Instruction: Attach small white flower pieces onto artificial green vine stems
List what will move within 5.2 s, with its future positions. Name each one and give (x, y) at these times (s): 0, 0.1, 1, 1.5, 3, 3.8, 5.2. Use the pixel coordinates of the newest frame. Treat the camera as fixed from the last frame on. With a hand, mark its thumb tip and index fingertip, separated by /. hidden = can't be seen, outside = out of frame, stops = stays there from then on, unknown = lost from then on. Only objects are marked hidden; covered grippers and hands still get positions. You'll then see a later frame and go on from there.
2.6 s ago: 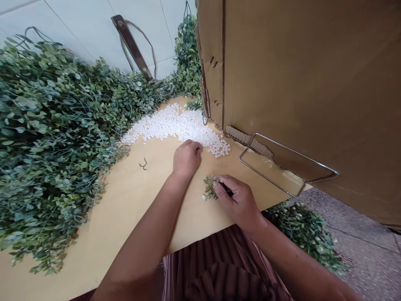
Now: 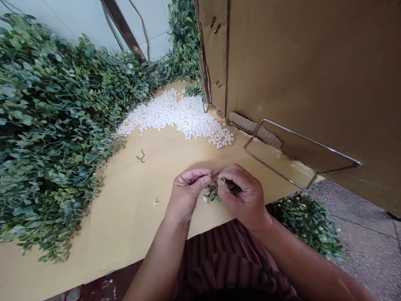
small white flower piece: hidden hidden (212, 176) (213, 176) (213, 177) (221, 171) hidden
left hand: (216, 178)/(210, 173) (216, 178)/(210, 173) (218, 180)/(214, 173) (218, 178)/(213, 174) (219, 176)/(214, 177) (212, 183)/(211, 168) (186, 140)/(191, 140)
right hand: (222, 180)/(218, 186) (222, 180)/(218, 186) (223, 177)/(219, 183) (223, 179)/(219, 184) (221, 180)/(218, 186) (225, 175)/(221, 174) (218, 172)/(214, 175)

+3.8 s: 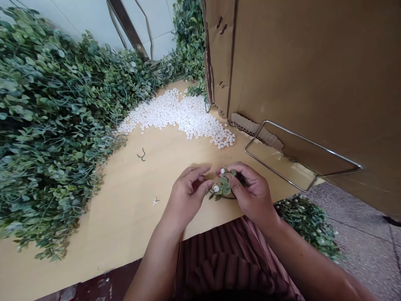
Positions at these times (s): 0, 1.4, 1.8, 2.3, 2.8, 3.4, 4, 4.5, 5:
green vine sprig: (224, 185) (220, 182) (219, 184) (216, 191) (216, 191) (214, 192) (215, 194) stops
small white flower piece: hidden (190, 138) (200, 157) hidden hidden (203, 174) (205, 177) (205, 177) (207, 179)
left hand: (213, 183)/(212, 168) (188, 139)/(192, 140) (202, 156)/(202, 155) (207, 171)/(207, 165) (213, 176)/(209, 174) (209, 175)/(204, 172) (210, 179)/(205, 176) (210, 180)/(207, 175) (212, 182)/(209, 177)
right hand: (226, 175)/(223, 174) (219, 172)/(215, 175) (219, 172)/(214, 172) (211, 179)/(216, 191) (213, 178)/(219, 193) (210, 180)/(217, 194) (212, 182)/(221, 197) stops

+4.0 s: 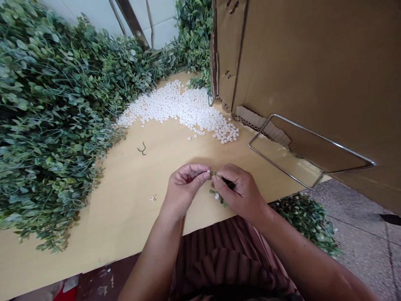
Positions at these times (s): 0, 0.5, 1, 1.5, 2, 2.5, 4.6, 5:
green vine sprig: hidden hidden hidden hidden hidden hidden (73, 129) (208, 181)
left hand: (214, 174)/(208, 170) (213, 175)/(210, 169) (216, 177)/(212, 172) (218, 177)/(212, 172) (217, 177)/(213, 172) (218, 178)/(216, 173) (72, 125)/(70, 115) (201, 177)/(207, 158)

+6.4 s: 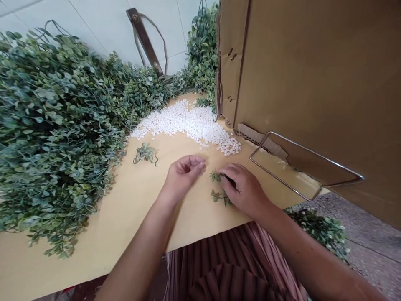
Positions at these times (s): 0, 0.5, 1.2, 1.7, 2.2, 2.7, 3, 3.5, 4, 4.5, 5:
green vine sprig: (220, 187) (223, 200) (222, 210) (222, 214) (223, 216) (223, 217) (222, 217) (224, 218) (226, 217) (229, 198) (234, 194)
small white flower piece: (205, 163) (201, 181) (205, 186) (205, 186) (206, 186) (206, 186) (207, 186) (210, 186) (211, 176) (225, 170) (231, 166)
left hand: (206, 165)/(205, 162) (209, 183)/(204, 179) (212, 189)/(207, 187) (211, 189)/(205, 187) (212, 189)/(206, 186) (211, 189)/(206, 186) (212, 190)/(206, 186) (216, 191)/(210, 187) (215, 183)/(209, 179) (211, 166)/(209, 163) (202, 152)/(203, 153)
right hand: (222, 178)/(216, 179) (217, 187)/(214, 186) (215, 189)/(214, 193) (214, 189)/(216, 195) (215, 190)/(216, 196) (215, 190)/(216, 196) (216, 191)/(216, 196) (215, 189)/(215, 194) (212, 188)/(215, 184) (225, 180)/(225, 185) (230, 175)/(232, 184)

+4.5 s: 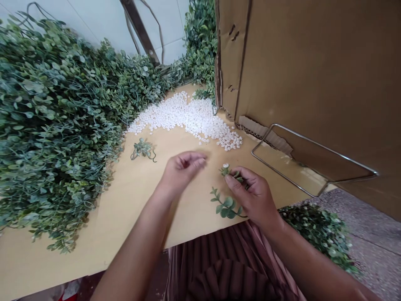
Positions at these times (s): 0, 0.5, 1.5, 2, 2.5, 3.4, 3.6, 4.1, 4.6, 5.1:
green vine sprig: (229, 196) (235, 191) (231, 206) (231, 207) (230, 209) (226, 203) (225, 199) (225, 175) (223, 176) (221, 184)
small white flower piece: (226, 166) (232, 162) (223, 174) (221, 176) (220, 176) (219, 170) (229, 170) (220, 164) (220, 165) hidden
small white flower piece: hidden (202, 144) (216, 181) (215, 181) (213, 180) (215, 173) (223, 172) (216, 168) (216, 169) hidden
small white flower piece: hidden hidden hidden hidden hidden hidden hidden hidden (210, 140) (212, 173)
left hand: (211, 162)/(208, 159) (202, 147)/(203, 148) (221, 185)/(217, 179) (221, 185)/(217, 181) (217, 181)/(215, 178) (214, 200)/(212, 193) (216, 193)/(214, 195) (207, 152)/(209, 152) (207, 141)/(210, 140) (216, 175)/(212, 171)
right hand: (225, 177)/(225, 182) (230, 171)/(233, 181) (224, 184)/(233, 193) (224, 186)/(233, 194) (219, 185)/(219, 191) (217, 178)/(217, 181) (222, 184)/(228, 164) (227, 183)/(222, 187) (231, 178)/(226, 190) (220, 183)/(220, 195)

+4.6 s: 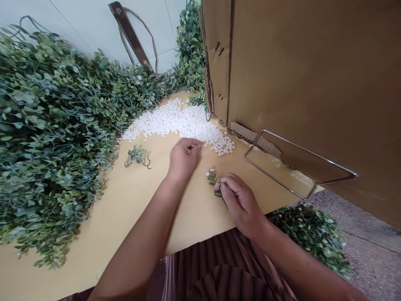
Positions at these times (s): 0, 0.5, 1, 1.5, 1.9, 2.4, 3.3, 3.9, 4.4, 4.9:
green vine sprig: (216, 181) (214, 190) (211, 191) (209, 192) (209, 193) (212, 203) (209, 206) hidden hidden hidden
small green vine sprig: (136, 156) (136, 156) (136, 156) (136, 156) (136, 156) (136, 156) (136, 156) (134, 157) (161, 164) (202, 182)
small white flower piece: (202, 145) (204, 179) (203, 182) (202, 185) (201, 187) (206, 191) hidden hidden hidden hidden
left hand: (199, 146)/(203, 146) (208, 181)/(204, 177) (207, 187)/(203, 182) (204, 188)/(202, 184) (204, 189)/(202, 184) (209, 193)/(206, 188) (212, 191)/(210, 188) (135, 164)/(134, 156) (157, 171)/(156, 166) (207, 189)/(198, 187)
right hand: (223, 183)/(219, 196) (212, 188)/(213, 200) (209, 191)/(209, 202) (207, 192)/(208, 205) (207, 194)/(208, 205) (210, 195)/(213, 209) (209, 193)/(210, 206) unknown

